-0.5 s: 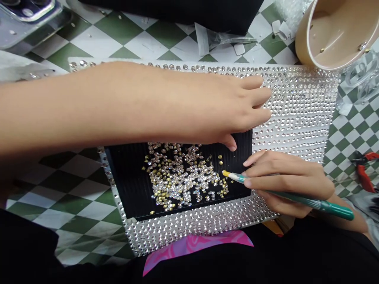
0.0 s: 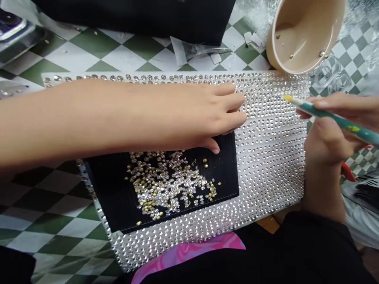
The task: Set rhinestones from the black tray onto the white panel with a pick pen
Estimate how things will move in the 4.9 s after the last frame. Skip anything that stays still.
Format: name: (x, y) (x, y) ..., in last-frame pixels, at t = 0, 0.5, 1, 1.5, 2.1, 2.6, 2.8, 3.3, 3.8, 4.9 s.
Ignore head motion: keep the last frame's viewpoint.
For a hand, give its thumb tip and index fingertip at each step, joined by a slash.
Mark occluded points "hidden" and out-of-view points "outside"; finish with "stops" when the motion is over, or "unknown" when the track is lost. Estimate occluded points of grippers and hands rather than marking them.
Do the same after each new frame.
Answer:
green pick pen with yellow tip: (335, 121) (319, 123) (282, 160) (253, 189) (254, 189) (267, 188) (275, 187) (316, 170) (312, 177) (264, 201)
black ridged rhinestone tray: (166, 180) (166, 180) (166, 180) (173, 179) (177, 178) (202, 173) (217, 169) (218, 176) stops
white rhinestone-covered panel: (198, 159) (198, 159) (198, 159) (198, 159) (198, 159) (198, 159) (198, 159) (203, 157) (200, 158) (187, 171)
left hand: (217, 138)/(223, 130) (218, 140)/(225, 131) (216, 122)/(211, 130) (195, 120)/(189, 133) (208, 113)/(198, 115) (223, 114)/(223, 120) (240, 116)/(241, 113) (243, 91)/(248, 87) (236, 78)/(248, 69) (158, 78)/(118, 86)
right hand: (292, 111)/(296, 120) (296, 109)/(288, 100) unknown

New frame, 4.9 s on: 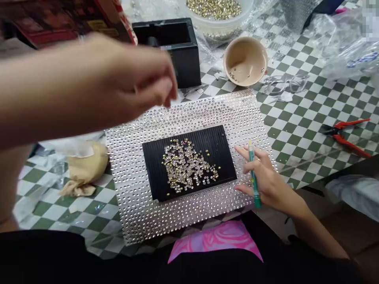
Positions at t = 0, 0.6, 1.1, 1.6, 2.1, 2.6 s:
green pick pen with yellow tip: (253, 176) (243, 169) (251, 171) (273, 160) (270, 141) (265, 111)
black ridged rhinestone tray: (189, 163) (191, 162) (196, 158) (220, 149) stops
left hand: (166, 107)/(152, 115) (147, 187)/(146, 162) (148, 189)/(135, 154) (174, 169)/(173, 138) (184, 121)/(198, 117) (212, 127)/(224, 121)
right hand: (235, 183)/(244, 175) (226, 179)/(234, 174) (235, 177)/(242, 174) (252, 166)/(264, 162) unknown

